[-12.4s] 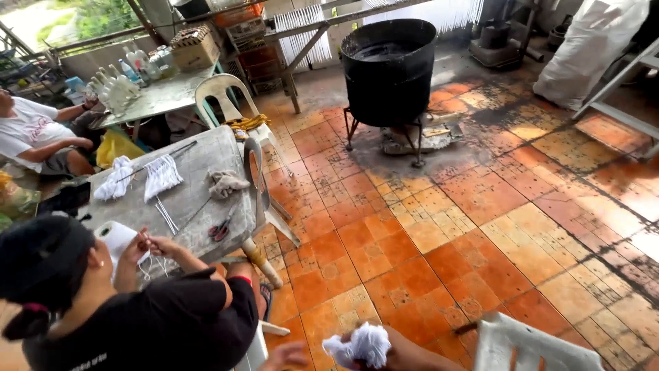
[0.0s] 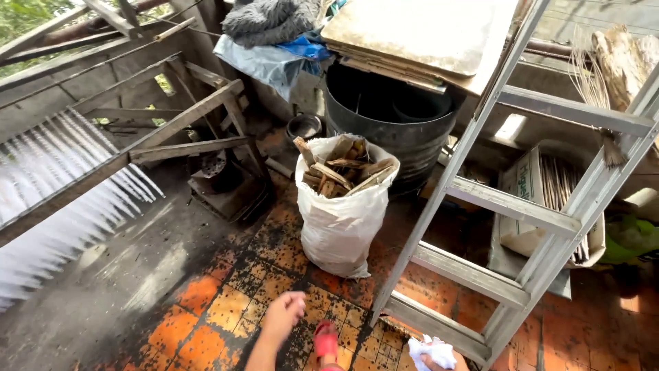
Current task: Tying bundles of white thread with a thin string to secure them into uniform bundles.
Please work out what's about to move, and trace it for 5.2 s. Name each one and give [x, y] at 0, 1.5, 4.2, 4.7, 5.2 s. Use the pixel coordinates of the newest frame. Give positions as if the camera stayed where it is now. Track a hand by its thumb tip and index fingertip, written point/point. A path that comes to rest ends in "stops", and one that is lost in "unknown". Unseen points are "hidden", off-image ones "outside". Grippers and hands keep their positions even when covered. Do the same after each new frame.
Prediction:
knotted bundle of white thread: [432, 352] [335, 285] hidden hidden outside
left hand: [302, 304]/[307, 299] [237, 280]/[229, 276] outside unknown
right hand: [419, 352]/[424, 347] [332, 289]/[324, 276] unknown

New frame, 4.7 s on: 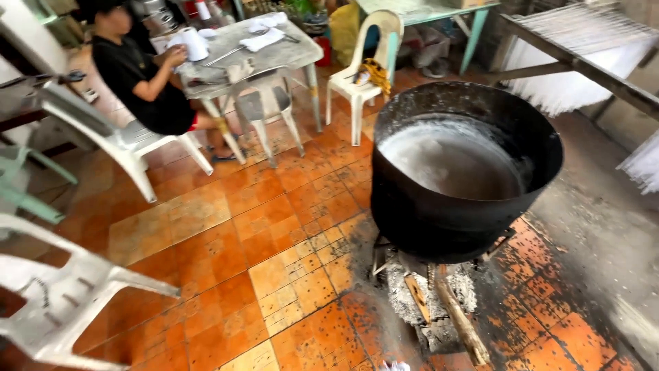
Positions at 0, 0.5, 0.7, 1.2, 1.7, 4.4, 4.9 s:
knotted bundle of white thread: hidden [356, 265] [341, 211] [308, 172] [296, 134] [274, 62] [274, 62]

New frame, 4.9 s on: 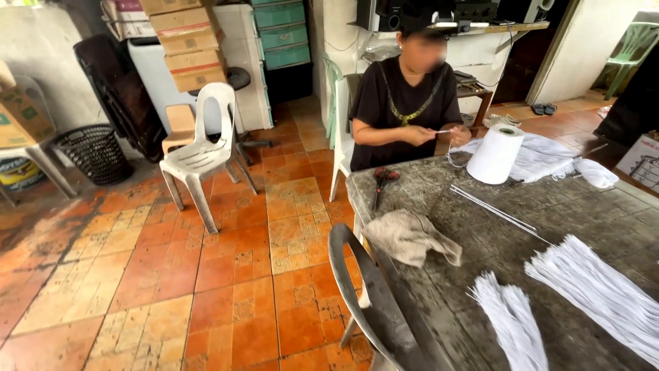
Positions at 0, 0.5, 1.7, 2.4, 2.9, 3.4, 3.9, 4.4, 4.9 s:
knotted bundle of white thread: [512, 325] [512, 325] [512, 325] [543, 348] outside stops

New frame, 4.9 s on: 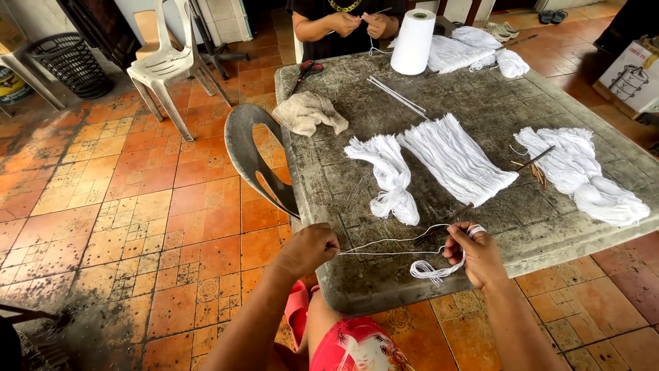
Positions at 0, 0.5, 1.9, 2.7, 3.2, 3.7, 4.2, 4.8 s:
small hank of white tying strings: [439, 272] [444, 270] [379, 319] [392, 279] [394, 265] [463, 240] [536, 255] [505, 272]
thin white string: [391, 242] [393, 233] [378, 290] [370, 249] [384, 241] [429, 267] hidden hidden
left hand: [336, 249]/[331, 250] [312, 252]/[311, 246] [380, 292]/[382, 289] [366, 255]/[367, 257] [371, 250]/[372, 244] [406, 283]/[404, 287] [378, 243]/[380, 243] [369, 247]/[365, 243]
right hand: [451, 228]/[450, 230] [468, 231]/[464, 215] [361, 283]/[356, 285] [373, 253]/[376, 245] [403, 232]/[393, 233] [446, 242]/[458, 183] [467, 231]/[447, 217] [419, 236]/[413, 218]

